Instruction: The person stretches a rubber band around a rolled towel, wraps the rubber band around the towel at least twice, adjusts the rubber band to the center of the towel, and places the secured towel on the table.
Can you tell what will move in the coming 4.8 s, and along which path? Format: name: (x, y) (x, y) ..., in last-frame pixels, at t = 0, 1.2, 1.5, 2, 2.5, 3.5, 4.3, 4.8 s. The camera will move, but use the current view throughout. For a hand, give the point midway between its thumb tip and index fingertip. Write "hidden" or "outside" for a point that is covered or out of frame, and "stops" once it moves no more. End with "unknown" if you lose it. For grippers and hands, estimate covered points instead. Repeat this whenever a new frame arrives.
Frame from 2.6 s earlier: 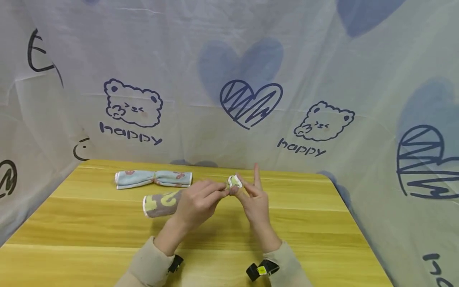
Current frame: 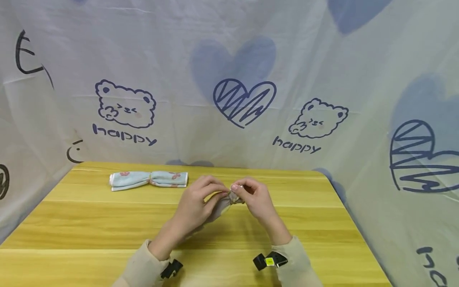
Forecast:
gray and yellow rolled towel: (215, 211) (205, 231) (203, 228) (215, 237) (211, 236) (219, 240) (211, 235) (210, 235)
thin rubber band: (231, 194) (231, 202) (225, 202) (230, 198) (229, 201) (232, 204) (226, 201) (228, 200)
left hand: (226, 190) (225, 203) (221, 194) (223, 194) (225, 191) (225, 200) (220, 191) (224, 192)

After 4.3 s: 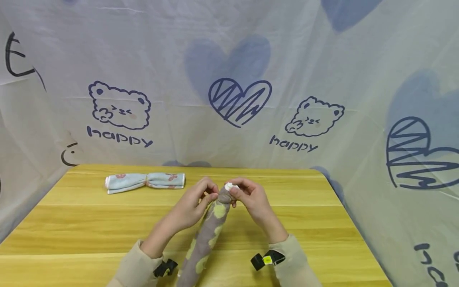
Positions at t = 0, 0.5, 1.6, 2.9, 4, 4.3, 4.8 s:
left hand: (217, 192) (221, 193) (222, 194) (226, 197) (219, 194) (221, 194) (224, 195)

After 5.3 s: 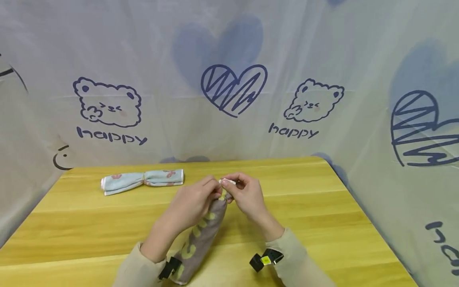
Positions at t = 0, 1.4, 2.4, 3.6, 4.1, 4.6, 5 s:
gray and yellow rolled towel: (204, 229) (215, 233) (210, 227) (219, 228) (220, 224) (220, 224) (216, 224)
thin rubber band: (222, 198) (229, 197) (226, 188) (226, 192) (224, 191) (217, 192) (209, 189)
left hand: (220, 192) (224, 196) (220, 185) (222, 191) (219, 187) (219, 177) (209, 176)
right hand: (221, 179) (225, 176) (227, 177) (225, 175) (225, 172) (222, 173) (213, 187)

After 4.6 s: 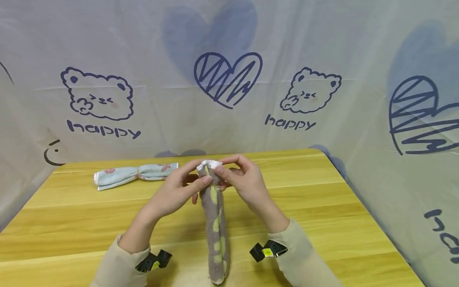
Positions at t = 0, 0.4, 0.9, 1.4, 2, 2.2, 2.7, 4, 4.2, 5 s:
gray and yellow rolled towel: (214, 217) (210, 217) (206, 216) (205, 216) (196, 214) (205, 208) (209, 194) (207, 208) (206, 211) (194, 204)
thin rubber band: (211, 185) (202, 181) (199, 181) (199, 182) (195, 190) (198, 184) (202, 179) (199, 181) (200, 184) (194, 191)
left hand: (213, 169) (203, 168) (196, 165) (200, 166) (194, 160) (194, 158) (196, 156) (198, 161) (200, 164) (194, 161)
right hand: (217, 166) (207, 179) (203, 178) (203, 180) (199, 193) (203, 182) (204, 177) (203, 179) (202, 180) (198, 193)

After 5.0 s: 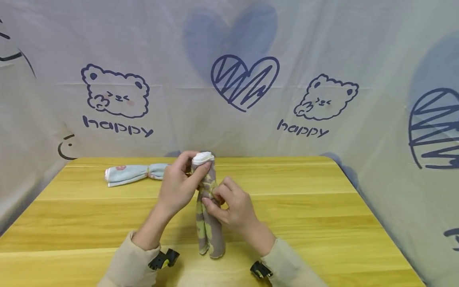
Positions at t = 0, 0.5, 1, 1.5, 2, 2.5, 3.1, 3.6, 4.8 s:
gray and yellow rolled towel: (207, 206) (215, 206) (211, 203) (220, 207) (218, 202) (216, 204) (214, 206) (209, 210) (214, 194)
thin rubber band: (207, 192) (212, 190) (209, 188) (215, 186) (216, 185) (214, 184) (212, 185) (211, 189) (214, 180)
right hand: (211, 195) (213, 188) (211, 188) (216, 188) (222, 179) (216, 182) (213, 182) (212, 189) (217, 175)

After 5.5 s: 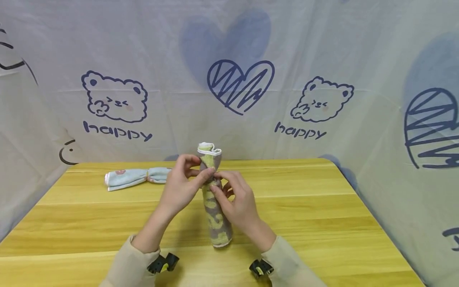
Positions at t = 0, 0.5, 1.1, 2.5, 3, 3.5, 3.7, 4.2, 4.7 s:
gray and yellow rolled towel: (214, 199) (208, 201) (203, 206) (214, 190) (210, 196) (204, 199) stops
thin rubber band: (211, 181) (208, 182) (210, 192) (211, 181) (210, 181) (208, 185) stops
right hand: (212, 180) (210, 181) (210, 191) (211, 181) (215, 179) (211, 183) (211, 189) stops

